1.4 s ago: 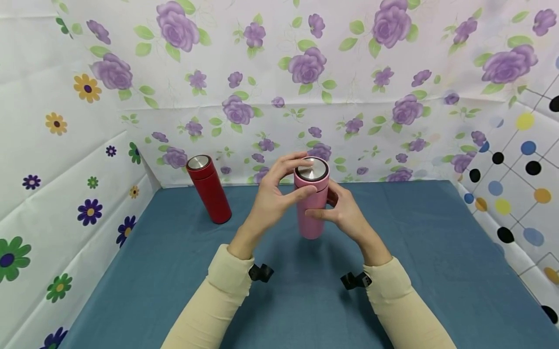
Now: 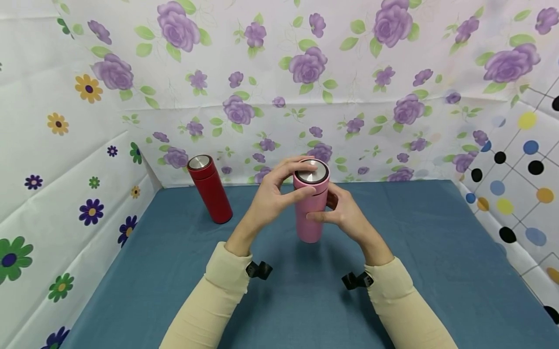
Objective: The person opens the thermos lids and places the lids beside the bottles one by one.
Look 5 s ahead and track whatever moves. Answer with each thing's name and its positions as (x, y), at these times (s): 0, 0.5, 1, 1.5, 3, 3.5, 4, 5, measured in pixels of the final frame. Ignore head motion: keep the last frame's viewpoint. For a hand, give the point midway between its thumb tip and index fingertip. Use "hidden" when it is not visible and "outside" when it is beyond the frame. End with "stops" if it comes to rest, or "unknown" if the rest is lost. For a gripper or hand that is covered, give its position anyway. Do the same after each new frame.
pink thermos lid: (311, 175) (311, 175) (312, 176) (311, 175) (308, 166) (298, 165) (299, 165) (294, 161)
left hand: (310, 177) (314, 179) (309, 177) (312, 181) (308, 174) (303, 170) (305, 170) (303, 166)

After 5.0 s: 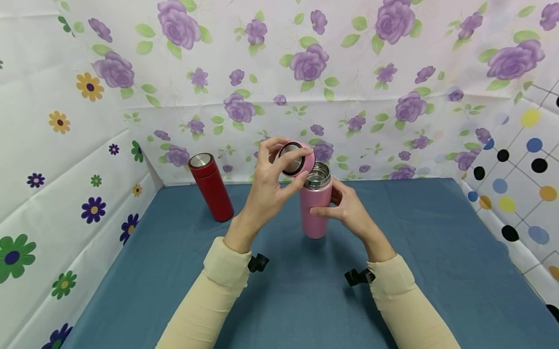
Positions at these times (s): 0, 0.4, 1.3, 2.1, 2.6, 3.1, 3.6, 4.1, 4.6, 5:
pink thermos bottle: (315, 205) (318, 201) (319, 201) (319, 201) (317, 202) (309, 205) (297, 205) (286, 209) (269, 211) (259, 211)
pink thermos lid: (295, 159) (296, 157) (291, 160) (290, 164) (283, 166) (270, 174) (258, 181) (243, 189) (221, 198) (212, 202)
left hand: (304, 164) (300, 164) (290, 166) (291, 168) (282, 170) (266, 177) (251, 184) (237, 194) (217, 202) (209, 205)
right hand: (307, 192) (310, 190) (311, 189) (311, 189) (309, 190) (301, 192) (288, 193) (276, 198) (261, 200) (251, 199)

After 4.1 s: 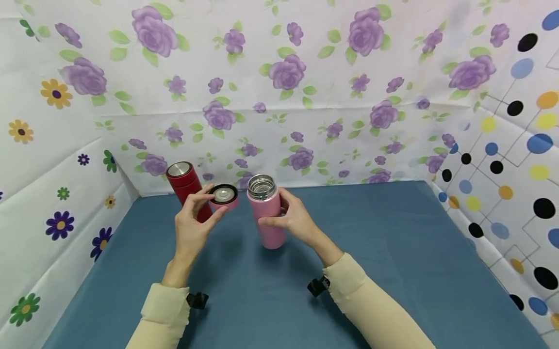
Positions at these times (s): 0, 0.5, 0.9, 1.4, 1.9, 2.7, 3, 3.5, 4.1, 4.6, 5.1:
pink thermos bottle: (268, 215) (251, 218) (241, 218) (223, 225) (200, 233) (190, 235) stops
pink thermos lid: (224, 197) (201, 207) (192, 211) (177, 214) (163, 221) (158, 236) (157, 243) (155, 250) stops
left hand: (218, 202) (197, 211) (189, 214) (172, 218) (158, 221) (157, 230) (156, 237) (153, 244) (153, 244) (155, 242) (152, 235)
right hand: (258, 204) (243, 207) (232, 206) (214, 212) (192, 221) (181, 224) (180, 223) (182, 225) (188, 229) stops

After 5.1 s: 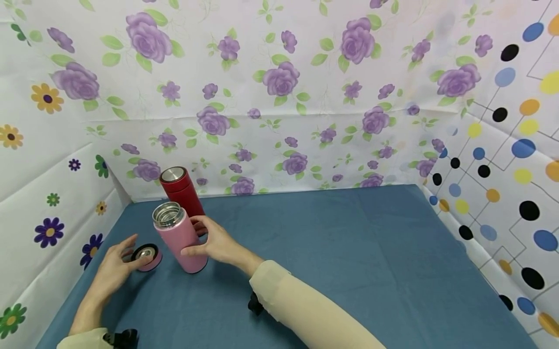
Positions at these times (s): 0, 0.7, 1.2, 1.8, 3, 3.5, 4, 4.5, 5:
left hand: (145, 241) (143, 226) (150, 213) (153, 208) (163, 187) (171, 186) (179, 186) stops
right hand: (185, 232) (202, 220) (231, 211) (246, 208) (247, 208) (247, 206) (243, 202) (237, 201) (235, 200)

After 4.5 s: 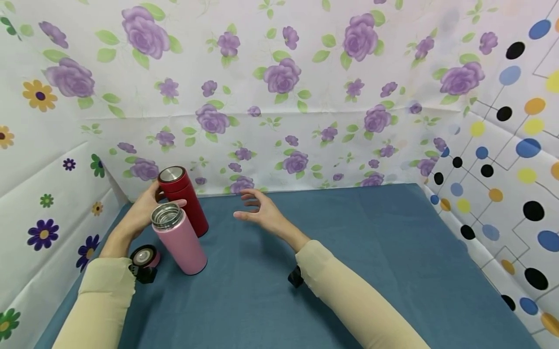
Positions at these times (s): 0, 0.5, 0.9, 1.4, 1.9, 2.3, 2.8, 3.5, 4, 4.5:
red thermos bottle: (184, 201) (183, 201) (167, 197) (146, 200) (126, 215) (115, 232) (119, 254) (130, 252) (167, 237) (212, 224)
left hand: (178, 186) (177, 187) (162, 186) (144, 190) (118, 198) (106, 210) (110, 231) (121, 234) (158, 219) (205, 205)
right hand: (237, 201) (235, 200) (234, 200) (230, 202) (228, 204) (227, 205) (229, 205) (242, 202) (253, 199) (268, 196)

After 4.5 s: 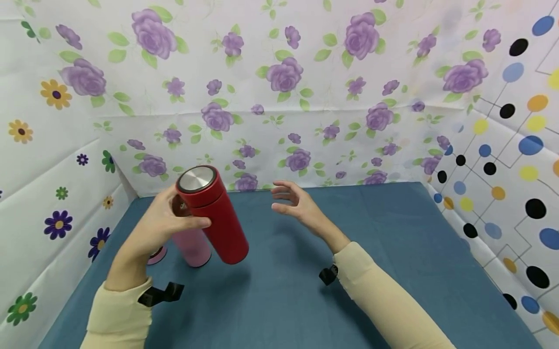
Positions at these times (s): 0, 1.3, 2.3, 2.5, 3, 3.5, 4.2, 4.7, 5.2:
red thermos bottle: (215, 217) (275, 211) (288, 217) (288, 219) (287, 220) (287, 220) (284, 218) (287, 215) (287, 214)
left hand: (208, 199) (271, 192) (285, 197) (286, 199) (285, 201) (284, 201) (282, 200) (286, 204) (288, 208)
right hand: (270, 193) (301, 183) (310, 175) (309, 177) (299, 184) (287, 190) (278, 194) (282, 189) (283, 188)

